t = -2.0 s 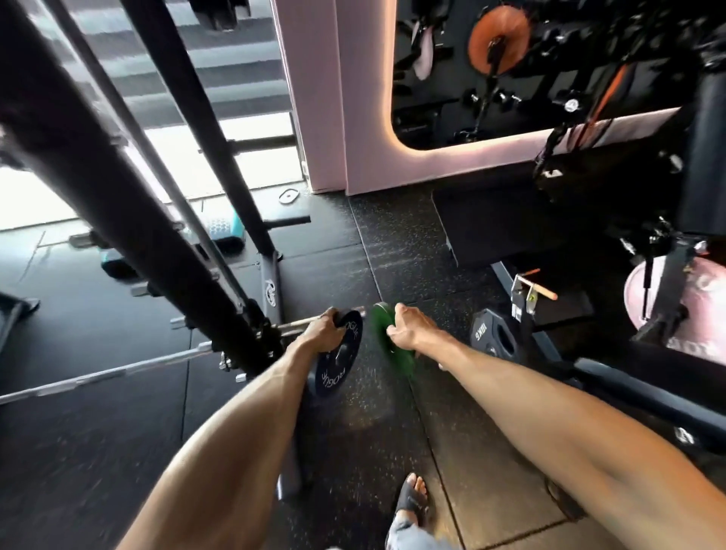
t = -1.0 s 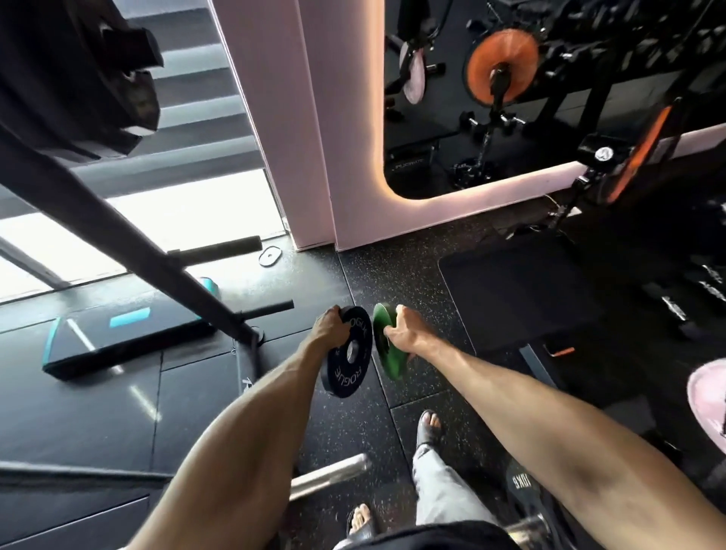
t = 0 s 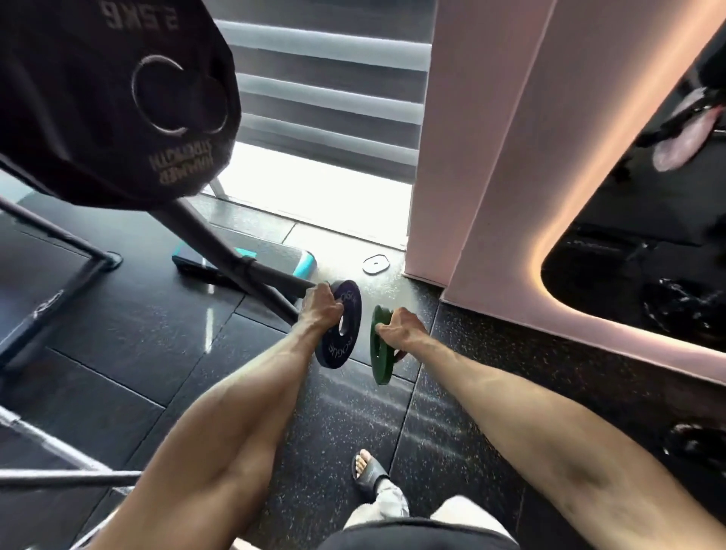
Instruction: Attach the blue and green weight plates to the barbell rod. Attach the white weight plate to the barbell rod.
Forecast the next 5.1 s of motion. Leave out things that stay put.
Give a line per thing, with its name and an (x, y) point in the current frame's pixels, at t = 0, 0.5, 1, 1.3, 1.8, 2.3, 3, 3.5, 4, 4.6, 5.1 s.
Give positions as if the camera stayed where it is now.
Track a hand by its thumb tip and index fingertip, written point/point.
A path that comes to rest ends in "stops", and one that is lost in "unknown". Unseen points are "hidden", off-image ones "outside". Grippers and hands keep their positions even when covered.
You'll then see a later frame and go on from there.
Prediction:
dark blue weight plate: (340, 324) (327, 301) (326, 293) (314, 277) (274, 259) (267, 277) stops
green weight plate: (380, 345) (353, 313) (352, 297) (338, 303) (328, 302) (288, 286) stops
left hand: (339, 303)/(334, 299) (325, 277)/(316, 272) (318, 272)/(309, 264) (300, 271)/(295, 263) (264, 264)/(255, 251) (277, 288)/(281, 297) outside outside outside outside outside
right hand: (375, 328)/(382, 334) (352, 294)/(343, 294) (348, 278)/(340, 280) (337, 288)/(335, 291) (323, 284)/(325, 287) (285, 274)/(284, 277) outside outside outside outside outside

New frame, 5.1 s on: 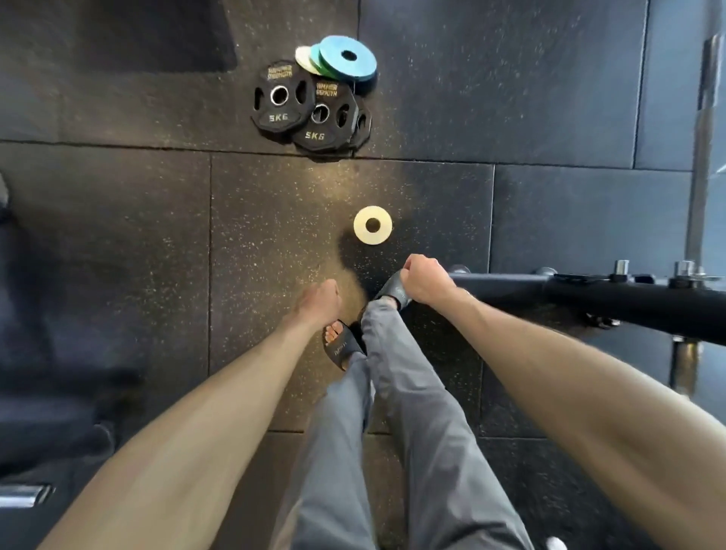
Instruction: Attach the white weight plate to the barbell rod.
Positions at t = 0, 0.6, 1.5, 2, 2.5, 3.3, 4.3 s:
small white weight plate: (372, 225) (372, 225) (392, 239) (505, 263) outside outside outside
left hand: (333, 289)/(335, 296) (363, 231)/(349, 220) (389, 232)/(374, 221) (522, 259)/(508, 223) outside outside outside
right hand: (403, 269)/(406, 274) (393, 234)/(401, 228) (399, 237)/(415, 239) (517, 277)/(535, 291) outside outside outside

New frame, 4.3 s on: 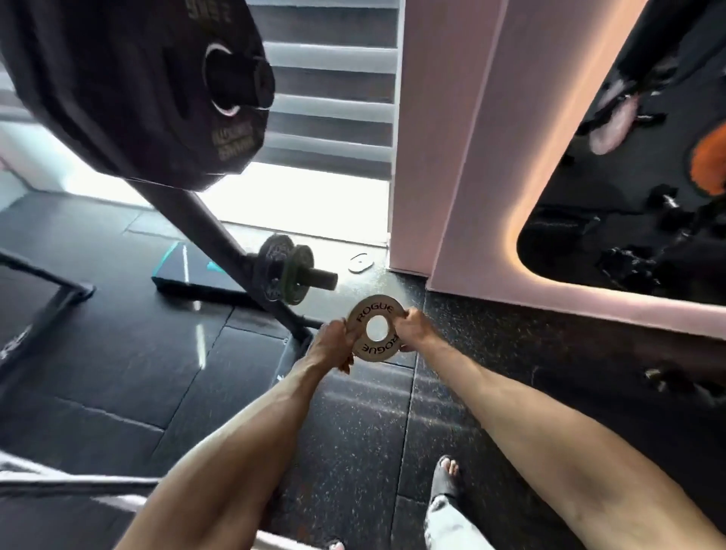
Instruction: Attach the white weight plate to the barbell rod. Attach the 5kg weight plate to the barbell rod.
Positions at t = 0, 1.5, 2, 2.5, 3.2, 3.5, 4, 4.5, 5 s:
small white weight plate: (377, 328) (313, 274) (307, 278) (307, 278) hidden hidden hidden hidden hidden
left hand: (364, 328)/(356, 340) (305, 286)/(308, 289) (327, 333)/(324, 344) (378, 534)/(382, 545) outside outside outside unknown
right hand: (393, 320)/(395, 324) (324, 263)/(323, 265) (361, 298)/(366, 302) (346, 485)/(354, 486) outside outside outside outside outside

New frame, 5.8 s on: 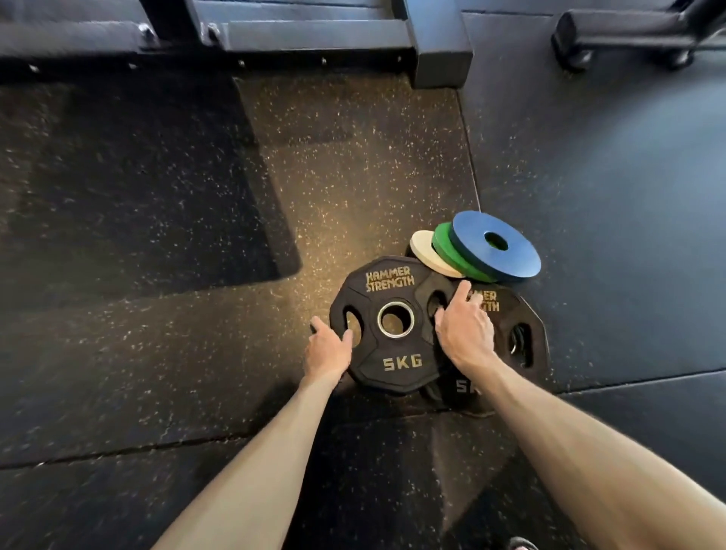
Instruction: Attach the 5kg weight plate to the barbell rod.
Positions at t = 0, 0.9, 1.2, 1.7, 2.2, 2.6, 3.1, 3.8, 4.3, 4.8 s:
black 5kg weight plate: (395, 322) (595, 274) hidden hidden hidden hidden hidden hidden hidden hidden
left hand: (347, 333)/(318, 323) (317, 286)/(246, 243) unknown
right hand: (442, 309)/(464, 286) outside unknown

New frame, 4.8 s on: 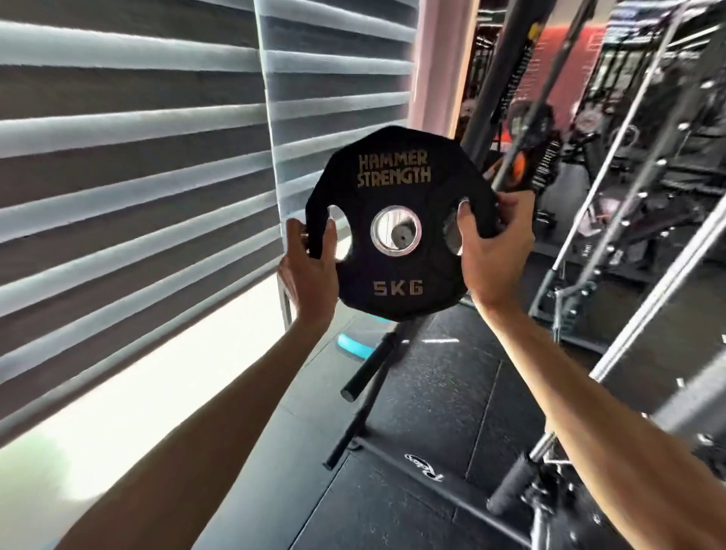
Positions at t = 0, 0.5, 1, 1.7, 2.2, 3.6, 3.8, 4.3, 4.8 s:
black 5kg weight plate: (396, 227) (406, 233) (405, 233) (429, 211) (431, 208) hidden hidden hidden hidden
left hand: (327, 223)/(313, 236) (345, 227)/(332, 232) (355, 226)/(339, 221) (389, 212)/(378, 207) (389, 213)/(383, 206) outside outside outside outside
right hand: (470, 203)/(492, 202) (469, 213)/(489, 216) (462, 220)/(488, 209) (477, 197)/(496, 182) (472, 204)/(498, 179) outside outside outside outside

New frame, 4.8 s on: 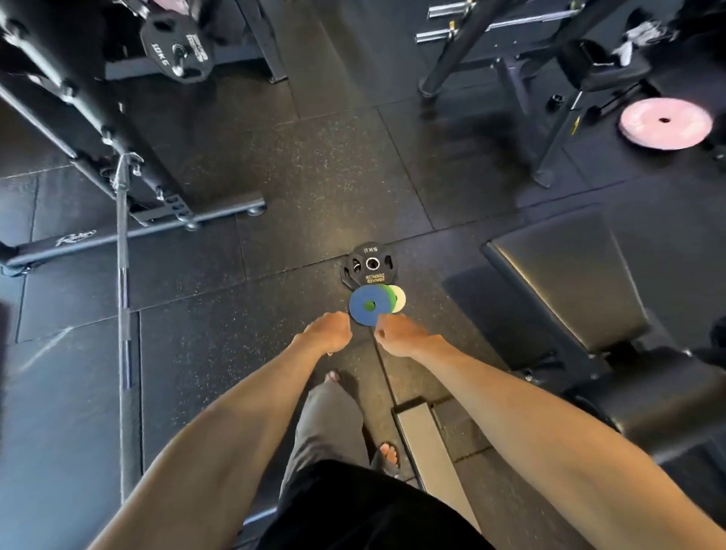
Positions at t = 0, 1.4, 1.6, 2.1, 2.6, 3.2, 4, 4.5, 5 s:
black 5kg weight plate: (372, 264) (372, 264) (373, 271) (371, 268) (348, 222) (214, 89) outside hidden hidden
left hand: (342, 326)/(342, 333) (352, 265)/(344, 264) (355, 266)/(345, 265) (351, 267)/(344, 264) (326, 222)/(316, 220) (172, 101)/(138, 100) outside unknown
right hand: (378, 331)/(386, 339) (394, 254)/(398, 250) (389, 257)/(395, 253) (390, 254)/(391, 249) (370, 200)/(372, 195) (248, 30)/(246, 16) outside unknown

